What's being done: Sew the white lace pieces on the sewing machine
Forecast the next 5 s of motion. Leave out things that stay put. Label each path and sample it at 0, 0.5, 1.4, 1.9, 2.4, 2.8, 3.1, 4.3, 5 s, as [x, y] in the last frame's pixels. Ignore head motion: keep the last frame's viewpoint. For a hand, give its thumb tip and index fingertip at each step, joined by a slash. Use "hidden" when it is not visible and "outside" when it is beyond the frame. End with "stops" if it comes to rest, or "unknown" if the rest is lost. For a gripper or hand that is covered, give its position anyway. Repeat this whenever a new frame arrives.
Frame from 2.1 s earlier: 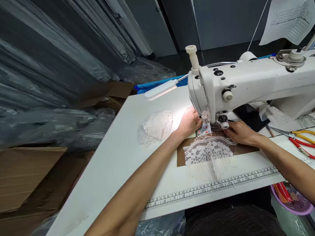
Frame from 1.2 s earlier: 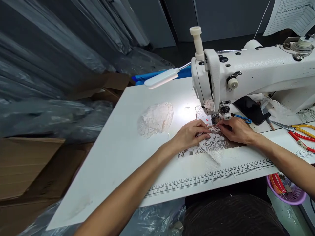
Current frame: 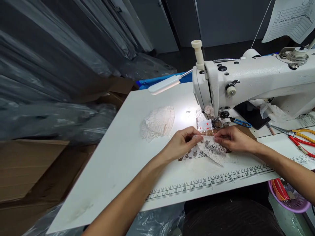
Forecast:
white lace piece: [207, 148] [200, 138] [204, 133] [205, 134] [207, 132] [207, 132] [205, 132] [205, 134] [207, 135]
left hand: [203, 136]/[200, 141] [208, 120]/[204, 120] [206, 137]/[208, 137] [210, 142]/[212, 141] [209, 139]/[212, 139] [210, 140]/[212, 141] [206, 135]/[208, 134] [210, 142]/[212, 142] [209, 138]/[211, 130]
right hand: [212, 140]/[212, 144] [211, 138]/[213, 132] [222, 140]/[214, 142] [220, 145]/[210, 146] [219, 135]/[212, 132] [222, 136]/[212, 134] [222, 141]/[213, 142] stops

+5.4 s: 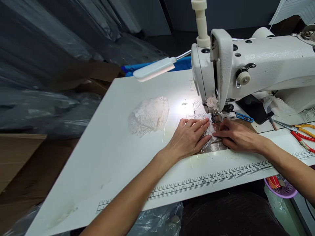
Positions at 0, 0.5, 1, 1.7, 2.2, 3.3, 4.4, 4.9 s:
white lace piece: [207, 129] [207, 129] [208, 129] [210, 128] [209, 127] [208, 126] [206, 121] [205, 118]
left hand: [210, 135]/[211, 124] [209, 130]/[212, 121] stops
right hand: [222, 137]/[211, 136] [220, 136]/[210, 134] [219, 135]/[211, 132] [221, 135]/[215, 132] [223, 131]/[215, 128] [220, 137]/[210, 134] [220, 136]/[211, 133] [219, 134]/[210, 133]

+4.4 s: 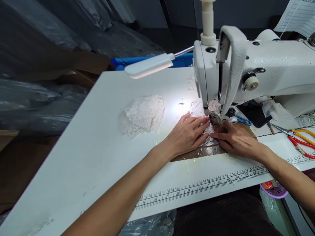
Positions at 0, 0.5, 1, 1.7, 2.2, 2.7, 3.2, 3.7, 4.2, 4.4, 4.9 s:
white lace piece: [205, 123] [203, 120] [201, 117] [198, 113] [198, 111] [199, 113] [200, 113] [202, 114] [197, 112] stops
blue thread snips: [243, 121] [243, 121] [243, 121] [243, 121] [243, 121] [243, 121] [243, 121] [241, 118] [240, 113] hidden hidden
left hand: [207, 132]/[211, 125] [207, 134]/[211, 124] [207, 132]/[210, 130] [206, 128]/[211, 123] [211, 126]/[209, 120] [209, 130]/[209, 131] [208, 125]/[209, 128] [210, 130]/[210, 131] [208, 126]/[212, 127] [209, 126]/[206, 119] [208, 123]/[207, 112]
right hand: [218, 139]/[209, 136] [218, 137]/[209, 135] [218, 136]/[210, 135] [216, 134]/[208, 129] [220, 131]/[212, 127] [222, 128]/[220, 130] [217, 135]/[210, 128] [237, 117]/[228, 115] [238, 117]/[239, 124] [229, 127]/[230, 129] [213, 122]/[219, 123]

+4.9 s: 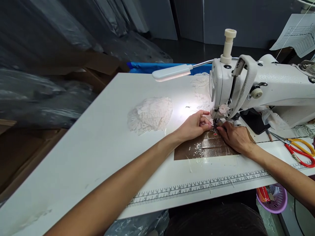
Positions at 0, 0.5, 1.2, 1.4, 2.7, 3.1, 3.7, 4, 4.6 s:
white lace piece: [204, 117] [203, 116] [204, 116] [203, 116] [205, 128] [206, 119] [207, 118] [207, 115] [205, 116]
left hand: [212, 126]/[211, 116] [210, 126]/[210, 116] [211, 126]/[210, 116] [212, 128]/[212, 117] [213, 164]/[212, 168] [209, 132]/[212, 127] [207, 129]/[207, 130] [211, 128]/[209, 131] [211, 128]/[212, 129]

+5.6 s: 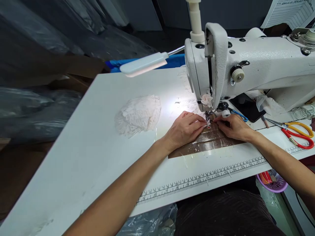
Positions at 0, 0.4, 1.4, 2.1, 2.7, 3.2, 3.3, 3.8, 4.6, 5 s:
white lace piece: [194, 109] [195, 109] [193, 109] [191, 108] [191, 107] [190, 107] [189, 106] [192, 113] [186, 129] [187, 129]
left hand: [205, 124]/[206, 126] [205, 125]/[206, 127] [204, 129]/[206, 128] [203, 130]/[206, 123] [202, 130]/[207, 121] [201, 126]/[206, 118] [200, 124]/[206, 117] [196, 113]/[200, 115] [189, 111]/[187, 118] [186, 114]/[190, 111]
right hand: [217, 123]/[212, 124] [215, 125]/[210, 123] [214, 130]/[207, 125] [214, 127]/[210, 124] [217, 116]/[219, 123] [222, 117]/[218, 118] [222, 117]/[218, 118] [222, 119]/[217, 119] [221, 121]/[217, 125] [222, 122]/[214, 122]

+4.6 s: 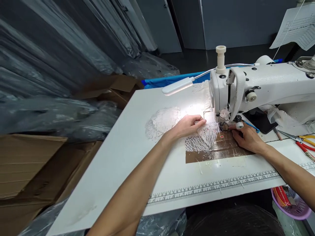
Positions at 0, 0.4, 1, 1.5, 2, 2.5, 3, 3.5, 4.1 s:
white lace piece: [203, 136] [204, 136] [204, 137] [206, 134] [206, 132] [209, 125] [205, 115] [206, 120] [206, 120]
white lace piece: [164, 122] [164, 122] [164, 122] [164, 122] [164, 122] [164, 122] [164, 122] [167, 122] [197, 141]
left hand: [205, 121]/[203, 127] [202, 123]/[206, 120] [206, 126]/[204, 126] [204, 123]/[201, 130] [203, 123]/[200, 130] [209, 117]/[202, 122] [196, 121]/[199, 114] [164, 125]/[164, 126] [186, 130]/[189, 131]

